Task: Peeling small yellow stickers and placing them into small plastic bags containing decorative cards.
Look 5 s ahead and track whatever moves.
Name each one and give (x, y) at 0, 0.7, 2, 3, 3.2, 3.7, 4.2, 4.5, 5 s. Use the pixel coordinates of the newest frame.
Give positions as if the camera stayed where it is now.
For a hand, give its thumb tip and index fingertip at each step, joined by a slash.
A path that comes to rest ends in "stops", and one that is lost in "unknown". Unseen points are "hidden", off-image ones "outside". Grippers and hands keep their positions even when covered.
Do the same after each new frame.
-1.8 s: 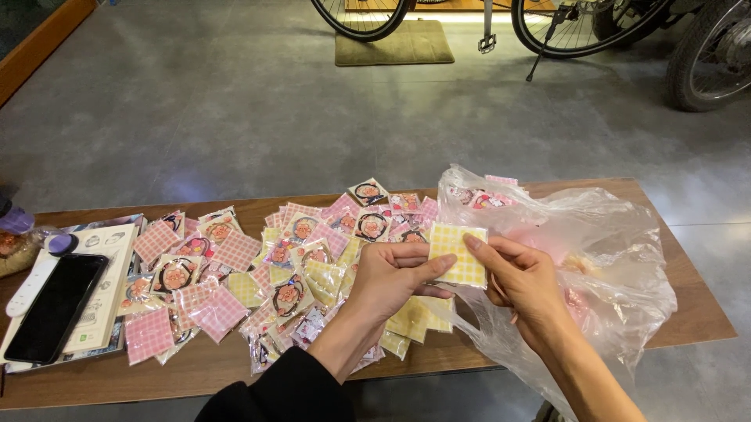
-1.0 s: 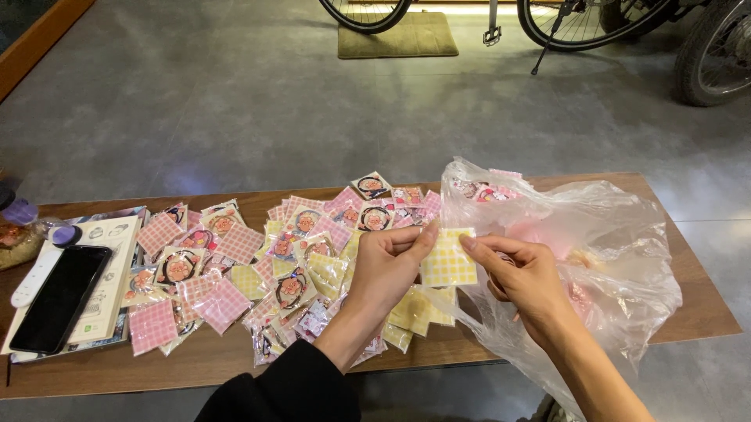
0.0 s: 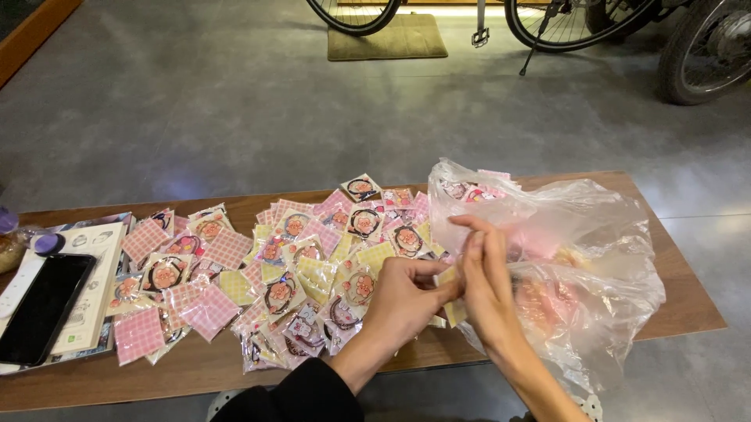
yellow gingham packet: (452, 293) (455, 264) hidden hidden hidden hidden hidden hidden hidden
translucent plastic carrier bag: (554, 267) (554, 267) (629, 291) (661, 280) (645, 291) (608, 276) (595, 288) (620, 296) (620, 296)
left hand: (467, 281)/(469, 276) (449, 263)/(452, 250) (514, 317)/(514, 290) (483, 295)/(490, 289) (447, 334)/(446, 318) (421, 336)/(429, 334) (409, 335)/(414, 336) stops
right hand: (468, 241)/(451, 224) (459, 259)/(453, 258) (542, 249)/(561, 260) (684, 225)/(692, 248) (639, 225)/(666, 246) (648, 213)/(650, 195) (670, 189)/(666, 236) (555, 233)/(558, 233) (431, 312)/(452, 290)

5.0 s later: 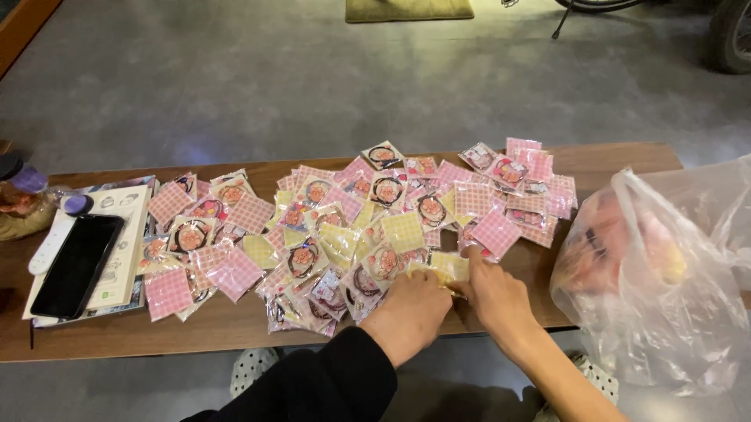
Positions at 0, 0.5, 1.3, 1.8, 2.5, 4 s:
yellow gingham packet: (449, 270) (485, 232) (466, 216) (479, 219) (476, 231) (487, 234)
left hand: (427, 311)/(430, 311) (456, 268)/(454, 276) (474, 216)/(462, 208) (495, 227)/(495, 220) (485, 233)/(484, 230) (459, 242)/(468, 251)
right hand: (451, 283)/(473, 263) (493, 236)/(510, 233) (475, 226)/(486, 205) (480, 230)/(482, 215) (483, 232)/(483, 222) (514, 217)/(516, 203)

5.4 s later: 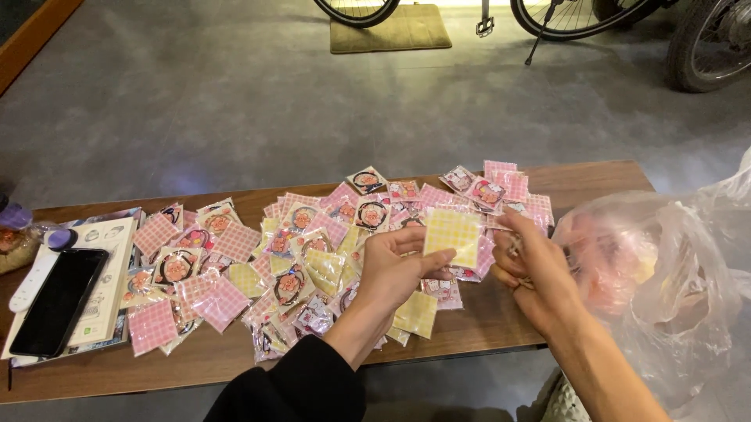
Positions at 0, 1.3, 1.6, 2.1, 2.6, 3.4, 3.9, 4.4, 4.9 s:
yellow gingham packet: (452, 238) (458, 245) (459, 245) (453, 250) (448, 245) (464, 273) (457, 275) (454, 239) (730, 112)
thin tan hair tie: (512, 244) hidden (505, 244) (499, 245) hidden hidden hidden (451, 232) (728, 109)
left hand: (448, 256)/(440, 234) (450, 253)/(446, 249) (452, 253)/(448, 249) (458, 238)/(452, 245) (443, 227)/(447, 236) (463, 252)/(462, 246) (471, 273)/(464, 268) (441, 235)/(437, 231) (407, 329)/(416, 277)
right hand: (500, 210)/(501, 226) (469, 232)/(465, 236) (469, 233)/(466, 233) (460, 237)/(460, 242) (469, 231)/(458, 234) (482, 215)/(457, 210) (470, 220)/(434, 218) (472, 232)/(469, 228) outside

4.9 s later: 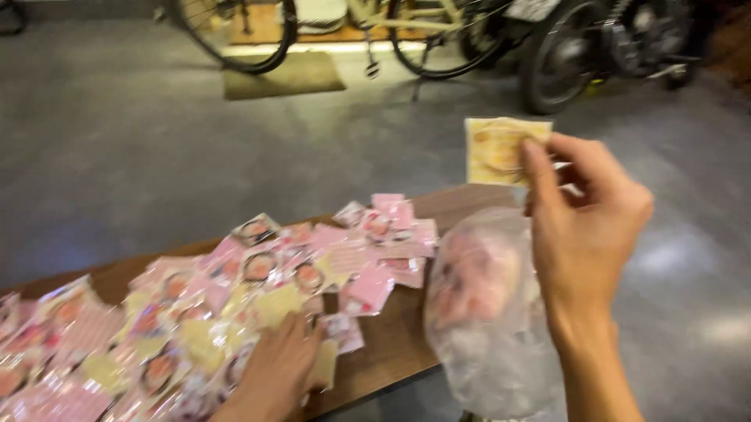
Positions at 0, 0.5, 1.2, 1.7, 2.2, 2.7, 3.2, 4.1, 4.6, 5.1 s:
yellow gingham packet: (507, 152) (547, 222) hidden hidden hidden hidden hidden hidden hidden hidden
yellow gingham packet: (322, 365) (311, 352) (351, 299) (302, 327) (303, 310) (313, 318) (319, 340) (323, 333) stops
thin tan hair tie: (505, 150) (545, 223) hidden hidden hidden hidden hidden hidden hidden hidden
left hand: (317, 384)/(320, 326) (308, 347)/(299, 344) (349, 295)/(338, 310) (313, 322)/(306, 309) (316, 299)/(312, 293) (319, 310)/(318, 302) (328, 351)/(331, 332) (324, 332)/(328, 321) (327, 331)/(331, 315) (329, 333)/(333, 317)
right hand: (531, 144)/(531, 142) (567, 222)/(564, 228) (364, 243)/(360, 217) (333, 324)/(344, 279) (316, 318)/(313, 292) (322, 327)/(318, 299) (326, 340)/(328, 323) (347, 328)/(330, 309) (343, 322)/(341, 314) (346, 315)/(353, 322)

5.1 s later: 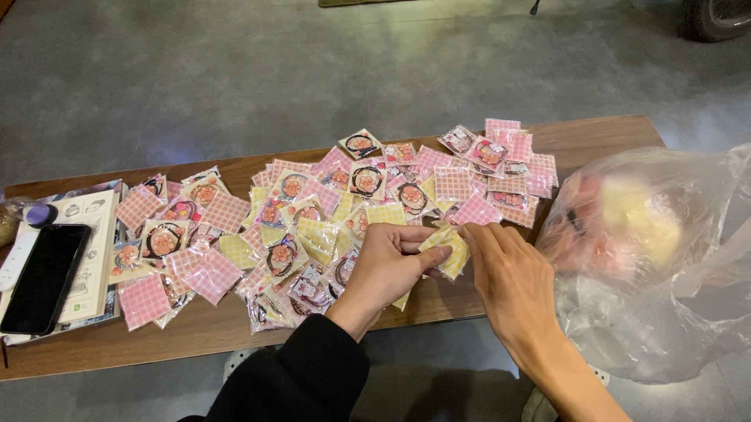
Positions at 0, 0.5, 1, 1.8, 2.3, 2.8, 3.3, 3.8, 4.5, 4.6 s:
yellow gingham packet: (446, 251) (444, 238) (442, 227) (442, 238) (444, 239) (447, 239) (438, 232) (447, 229) (463, 242) (464, 244)
thin tan hair tie: hidden (488, 237) (488, 226) hidden hidden (519, 211) (509, 226) (501, 240) (521, 234) (520, 234)
left hand: (450, 250)/(452, 236) (435, 246)/(429, 223) (435, 229)/(415, 208) (445, 235)/(428, 210) (445, 238)/(429, 212) (438, 236)/(426, 211) (442, 245)/(439, 244) (447, 242)/(447, 241) (459, 251)/(458, 253) (460, 253)/(458, 254)
right hand: (466, 236)/(472, 244) (488, 221)/(478, 220) (502, 215)/(487, 209) (480, 270)/(440, 240) (463, 244)/(452, 239) (556, 183)/(539, 208) (529, 191)/(559, 230) (461, 240)/(475, 245) (477, 219)/(473, 228) (475, 221)/(472, 230)

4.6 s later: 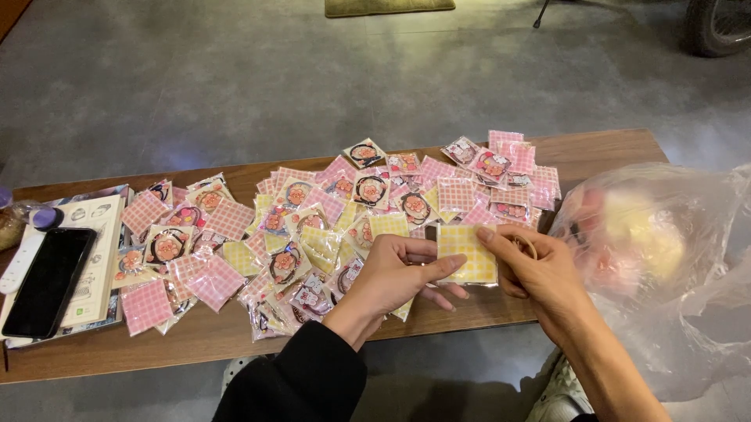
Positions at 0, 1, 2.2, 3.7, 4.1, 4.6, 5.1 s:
yellow gingham packet: (467, 254) (465, 250) (454, 252) (456, 254) (454, 242) (470, 264) (451, 266)
thin tan hair tie: (523, 246) (526, 246) (527, 247) (510, 250) (503, 255) (495, 261) (478, 251)
left hand: (463, 263)/(461, 265) (460, 260)/(459, 262) (441, 225)/(445, 222) (456, 250)/(447, 245) (439, 230)/(438, 234) (466, 256)/(463, 253) (456, 250)/(411, 274)
right hand: (478, 232)/(475, 241) (475, 232)/(477, 245) (494, 232)/(481, 239) (471, 237)/(468, 240) (503, 220)/(484, 229) (503, 210)/(451, 226) (460, 246)/(447, 234)

